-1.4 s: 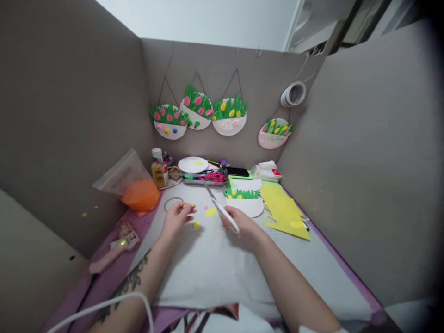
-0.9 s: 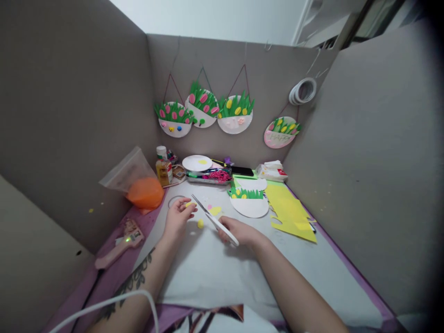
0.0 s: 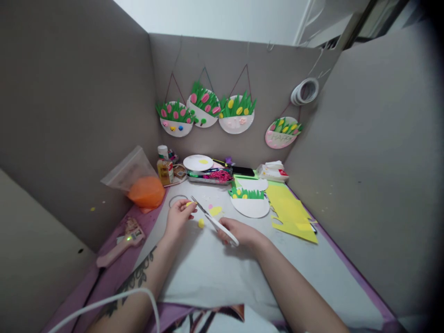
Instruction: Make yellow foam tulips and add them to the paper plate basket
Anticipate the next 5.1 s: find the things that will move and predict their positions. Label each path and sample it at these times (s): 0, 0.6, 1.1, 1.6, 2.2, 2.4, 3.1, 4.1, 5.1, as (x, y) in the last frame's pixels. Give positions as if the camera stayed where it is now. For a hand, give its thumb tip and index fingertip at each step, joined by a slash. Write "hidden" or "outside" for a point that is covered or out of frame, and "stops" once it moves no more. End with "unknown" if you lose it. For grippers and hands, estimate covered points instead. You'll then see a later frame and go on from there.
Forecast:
white-handled scissors: (214, 220) (214, 220) (214, 220) (215, 220) (250, 198) (296, 198) (293, 208) stops
thin tape roll: (178, 203) (178, 203) (178, 203) (178, 203) (178, 203) (178, 203) (178, 203) (188, 203) (214, 211)
yellow foam petal: (189, 203) (189, 204) (190, 205) (191, 205) (196, 204) (198, 203) (206, 208) hidden hidden
left hand: (196, 203)/(191, 203) (196, 203)/(191, 203) (197, 203)/(191, 204) (197, 203)/(191, 203) (198, 204)/(196, 203) (199, 203)/(195, 205) (206, 209)/(205, 212) (183, 205)/(184, 207) (207, 218)/(208, 220)
right hand: (223, 240)/(221, 235) (223, 239)/(221, 236) (223, 240)/(222, 236) (224, 240)/(223, 236) (249, 204)/(252, 204) (290, 203)/(298, 204) (220, 213)/(217, 206) (211, 223)/(210, 218) (221, 212)/(218, 212)

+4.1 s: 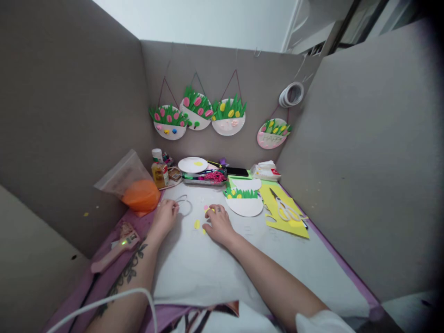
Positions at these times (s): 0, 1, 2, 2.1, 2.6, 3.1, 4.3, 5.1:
thin tape roll: (183, 205) (208, 211) (196, 217) (182, 202) (173, 206) stops
left hand: (178, 208)/(179, 209) (202, 219)/(203, 221) (187, 205)/(190, 206) (181, 204)/(182, 204) (202, 225)/(201, 219) (196, 216)/(198, 216) (200, 214)/(202, 217) (202, 216)/(205, 219)
right hand: (206, 224)/(205, 219) (215, 212)/(212, 212) (217, 211)/(215, 214) (217, 212)/(215, 213) (207, 230)/(200, 219) (206, 221)/(205, 214) (209, 217)/(210, 217) (210, 216)/(211, 218)

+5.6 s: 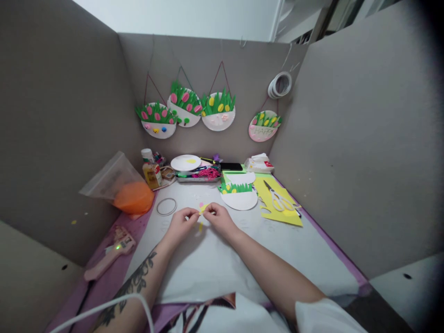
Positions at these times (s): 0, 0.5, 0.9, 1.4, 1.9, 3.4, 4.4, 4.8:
yellow foam petal: (201, 211) (202, 210) (202, 210) (201, 210) (202, 211) (197, 208) (201, 212) (185, 204)
left hand: (198, 214)/(201, 217) (199, 214)/(201, 217) (198, 215)/(200, 218) (197, 213)/(198, 216) (199, 215)/(200, 218) (196, 212)/(197, 216) (198, 216)/(200, 219) (184, 206)/(184, 210)
right hand: (205, 213)/(206, 214) (205, 214)/(206, 215) (204, 215)/(205, 215) (203, 212)/(204, 214) (207, 211)/(207, 217) (221, 199)/(216, 196) (204, 213)/(203, 216) (197, 223)/(195, 219)

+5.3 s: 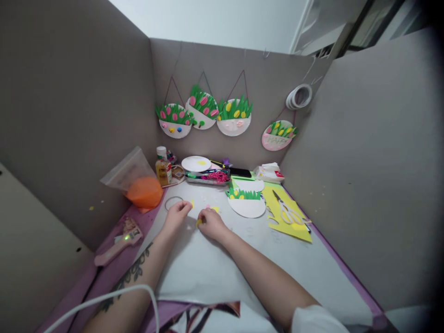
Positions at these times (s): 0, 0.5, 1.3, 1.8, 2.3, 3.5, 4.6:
yellow foam petal: (192, 203) (203, 209) (206, 213) (206, 213) (206, 213) hidden hidden
yellow foam petal: (199, 222) (208, 212) (210, 211) (210, 211) (209, 211) (208, 218) (208, 218)
left hand: (191, 205)/(190, 209) (202, 211)/(201, 215) (205, 213)/(203, 217) (205, 213)/(203, 217) (204, 213)/(202, 217) (205, 215)/(203, 221) (204, 218)/(203, 222)
right hand: (200, 225)/(198, 222) (211, 213)/(208, 207) (212, 212)/(212, 206) (212, 212)/(212, 206) (211, 213)/(211, 207) stops

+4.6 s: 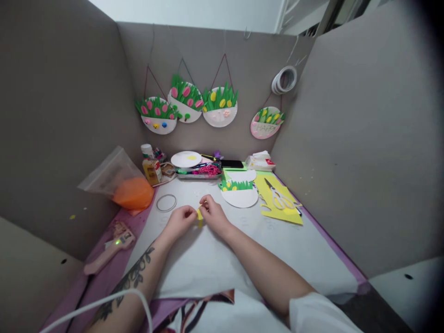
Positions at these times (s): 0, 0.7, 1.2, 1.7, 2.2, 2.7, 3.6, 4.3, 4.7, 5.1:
thin tape roll: (166, 203) (167, 202) (177, 203) (197, 204) (198, 211) (196, 205) (173, 202) stops
yellow foam petal: (201, 223) (201, 223) (201, 223) (201, 223) (201, 223) (201, 223) (201, 223) (198, 210) stops
left hand: (196, 214)/(196, 218) (169, 209)/(170, 207) (174, 204)/(175, 206) (192, 210)/(193, 212) (196, 210)/(198, 211) (194, 209)/(197, 210) (184, 206)/(184, 209) (194, 211)/(196, 215) (192, 210)/(194, 212) (192, 211)/(197, 212)
right hand: (202, 208)/(200, 204) (205, 217)/(199, 217) (194, 219)/(191, 217) (203, 204)/(198, 200) (202, 206)/(199, 207) (201, 207)/(198, 209) (206, 220)/(197, 215) (201, 209)/(202, 198) (199, 210)/(199, 210) (200, 209)/(200, 211)

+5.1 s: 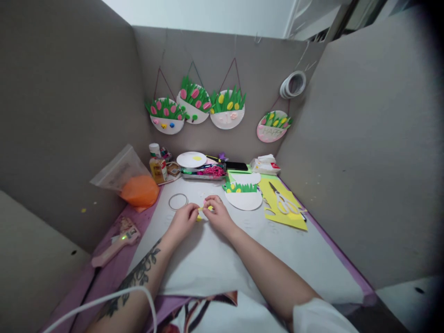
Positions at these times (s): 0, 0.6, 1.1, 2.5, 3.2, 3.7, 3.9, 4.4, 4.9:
right hand: (205, 209)/(204, 211) (205, 209)/(204, 210) (206, 209)/(205, 210) (204, 206)/(204, 205) (211, 202)/(208, 205) (204, 208)/(200, 208) (203, 209)/(199, 209) (211, 203)/(206, 204) (208, 205)/(204, 200)

